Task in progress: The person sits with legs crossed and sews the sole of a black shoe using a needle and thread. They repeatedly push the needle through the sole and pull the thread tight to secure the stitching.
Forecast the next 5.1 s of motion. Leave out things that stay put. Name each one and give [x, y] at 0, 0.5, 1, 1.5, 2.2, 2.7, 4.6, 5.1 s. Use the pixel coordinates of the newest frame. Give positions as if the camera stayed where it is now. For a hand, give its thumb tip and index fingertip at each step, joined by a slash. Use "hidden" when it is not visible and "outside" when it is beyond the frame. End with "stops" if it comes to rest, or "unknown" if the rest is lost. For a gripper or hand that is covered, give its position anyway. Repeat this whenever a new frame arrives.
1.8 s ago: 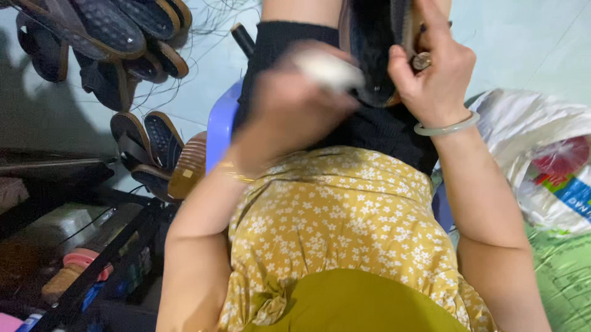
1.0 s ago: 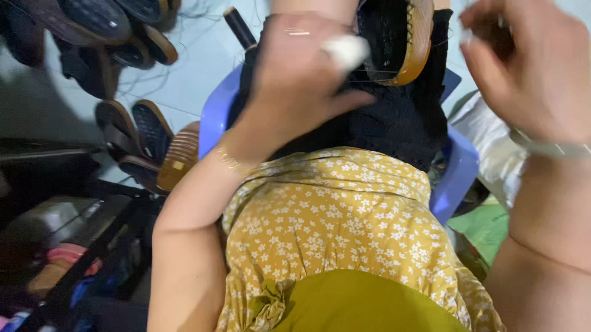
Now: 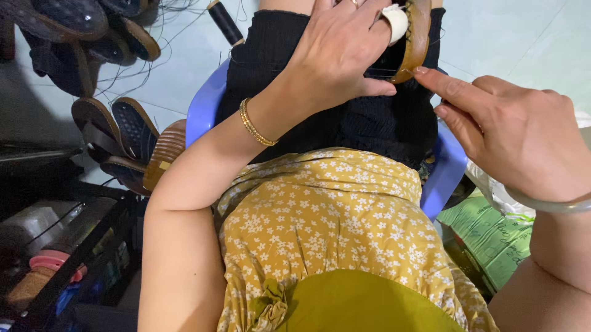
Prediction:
black sandal with tan sole: [406, 33] [410, 35] [401, 35] [419, 50] [416, 42] [398, 40] stops
wooden-handled sewing awl: [445, 100] [442, 97] [436, 88] [426, 92] [460, 111] [486, 126] [474, 118] [582, 71]
black sewing thread: [379, 72] [384, 72] [383, 76] [388, 66] [434, 97] [372, 48] [456, 50] [474, 82]
left hand: [391, 96]/[382, 39] [393, 94]/[389, 36] [389, 96]/[383, 42] [382, 83]/[392, 72] [403, 72]/[386, 64] unknown
right hand: [443, 110]/[425, 74] [433, 108]/[424, 72] [413, 97]/[419, 80] [416, 99]/[418, 70] [513, 160]/[494, 131] [469, 123]/[462, 127] [546, 79]/[508, 104] [543, 42]/[530, 48]

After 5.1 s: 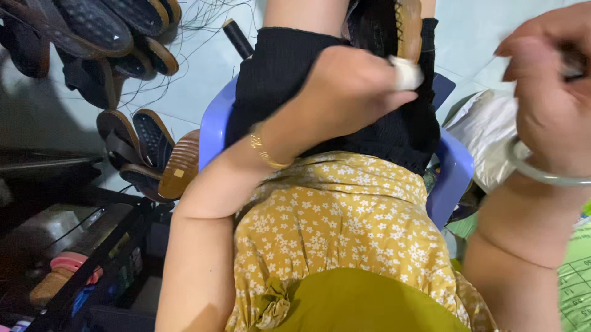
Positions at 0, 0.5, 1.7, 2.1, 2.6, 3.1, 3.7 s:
black sandal with tan sole: [388, 32] [388, 32] [388, 32] [388, 32] [393, 46] [376, 45] [376, 45]
wooden-handled sewing awl: [571, 63] [477, 79] [413, 106] [403, 97] hidden hidden [462, 95]
black sewing thread: [466, 78] hidden [370, 85] [371, 74] [433, 100] [365, 57] [364, 57]
right hand: [530, 38]/[519, 44] [452, 83]/[422, 54] [396, 113]/[403, 100] [396, 99]/[396, 74] [506, 161]/[484, 131] [473, 115]/[458, 120] [426, 86]/[430, 98]

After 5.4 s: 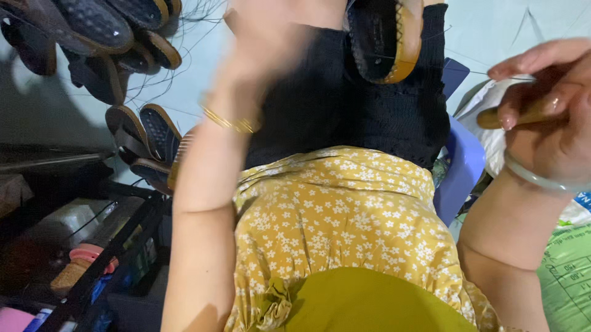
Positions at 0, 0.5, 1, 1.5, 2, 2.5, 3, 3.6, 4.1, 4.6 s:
black sandal with tan sole: [385, 35] [418, 20] [407, 38] [394, 41] [392, 46] [389, 41] [387, 48] [398, 51] [389, 51] [378, 42]
wooden-handled sewing awl: [522, 113] outside [423, 60] [441, 101] [441, 102] [426, 93] [428, 91] [431, 94] [481, 121] [445, 94]
black sewing thread: [443, 66] [335, 35] [320, 75] [373, 81] [372, 85] hidden hidden [382, 72] [429, 91] [363, 62]
left hand: [299, 17]/[297, 32] outside [256, 80]/[244, 74] [370, 113]/[350, 66] [377, 106]/[364, 60] [370, 97]/[366, 56] [373, 74]/[364, 90] [370, 82]/[375, 48] [380, 68]/[384, 49] [365, 105]/[340, 86]
right hand: [590, 97]/[551, 104] outside [391, 49]/[430, 0] [434, 114]/[417, 80] [433, 111]/[411, 81] [407, 101]/[394, 82] [413, 101]/[416, 81] [424, 99]/[413, 67] [507, 149]/[480, 119] [411, 91]/[417, 98]

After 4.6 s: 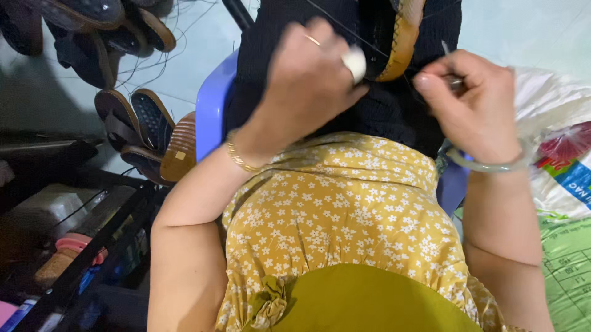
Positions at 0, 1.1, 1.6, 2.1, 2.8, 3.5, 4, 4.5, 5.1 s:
black sandal with tan sole: [392, 32] [392, 32] [392, 32] [392, 32] [417, 13] [395, 29] [402, 34] [398, 39] [402, 23]
wooden-handled sewing awl: [455, 83] [467, 88] outside [469, 68] [467, 64] [435, 60] [460, 64] [473, 70] [493, 78]
black sewing thread: [369, 46] hidden [477, 31] hidden hidden [379, 48] [411, 55] [429, 59] [422, 44]
right hand: [418, 79]/[425, 87] [472, 76]/[469, 95] [542, 15]/[526, 24] [454, 78]/[428, 42] [450, 75]/[428, 48] [428, 70]/[432, 44] [467, 69]/[433, 34] [534, 140]/[528, 91] [437, 65]/[444, 72]

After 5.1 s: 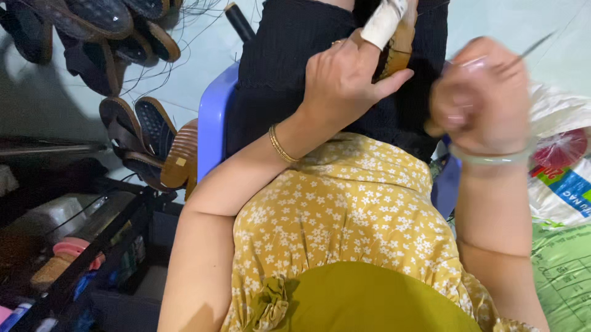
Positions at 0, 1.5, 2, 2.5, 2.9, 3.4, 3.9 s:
black sandal with tan sole: [397, 39] [360, 33] [336, 31] [340, 32] [347, 24] [344, 17] [348, 29]
wooden-handled sewing awl: [480, 88] [481, 75] [370, 91] [380, 91] [384, 82] [380, 78] [373, 83]
black sewing thread: [416, 57] [308, 61] hidden hidden hidden hidden hidden
left hand: [408, 78]/[373, 61] [69, 27]/[44, 28] [329, 102]/[290, 103] [342, 111]/[312, 104] [349, 107]/[329, 93] [352, 107]/[329, 100] [354, 113]/[329, 105]
right hand: [430, 76]/[436, 82] [460, 83]/[469, 43] [363, 101]/[344, 71] [375, 101]/[351, 70] [377, 95]/[368, 56] [372, 90]/[372, 50] [366, 96]/[367, 59]

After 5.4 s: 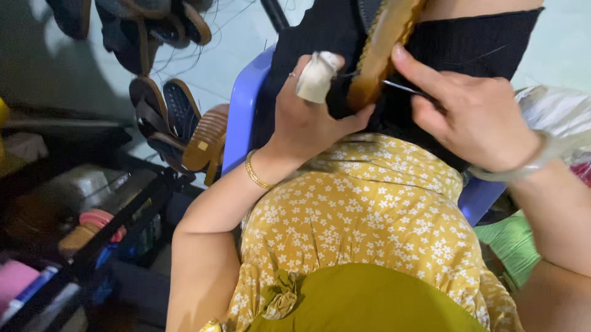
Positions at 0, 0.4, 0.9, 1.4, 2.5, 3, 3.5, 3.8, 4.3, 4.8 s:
black sandal with tan sole: [383, 46] [388, 43] [386, 41] [389, 41] [393, 45] [403, 45] [397, 47] [391, 39] [391, 39] [384, 35]
wooden-handled sewing awl: [427, 96] [468, 108] [500, 106] [550, 103] [516, 115] [481, 110] [457, 103] [446, 99] [477, 93] [552, 74]
black sewing thread: [349, 76] [411, 83] [428, 75] [433, 86] [436, 97] [436, 91] [443, 79] [313, 98] [417, 78] [458, 61]
left hand: [373, 112]/[343, 72] [373, 102]/[342, 49] [374, 99]/[347, 38] [384, 106]/[365, 35] [387, 107]/[375, 38] [398, 113]/[383, 41] [375, 106]/[353, 80] [250, 171]/[208, 182] [393, 115]/[363, 28] [370, 91]/[325, 84]
right hand: [416, 106]/[398, 65] [459, 118]/[475, 59] [567, 155]/outside [572, 93]/[543, 97] [572, 91]/[529, 55] [510, 110]/[494, 86] [590, 104]/outside [409, 93]/[418, 97] [428, 92]/[457, 102] [510, 67]/[530, 53]

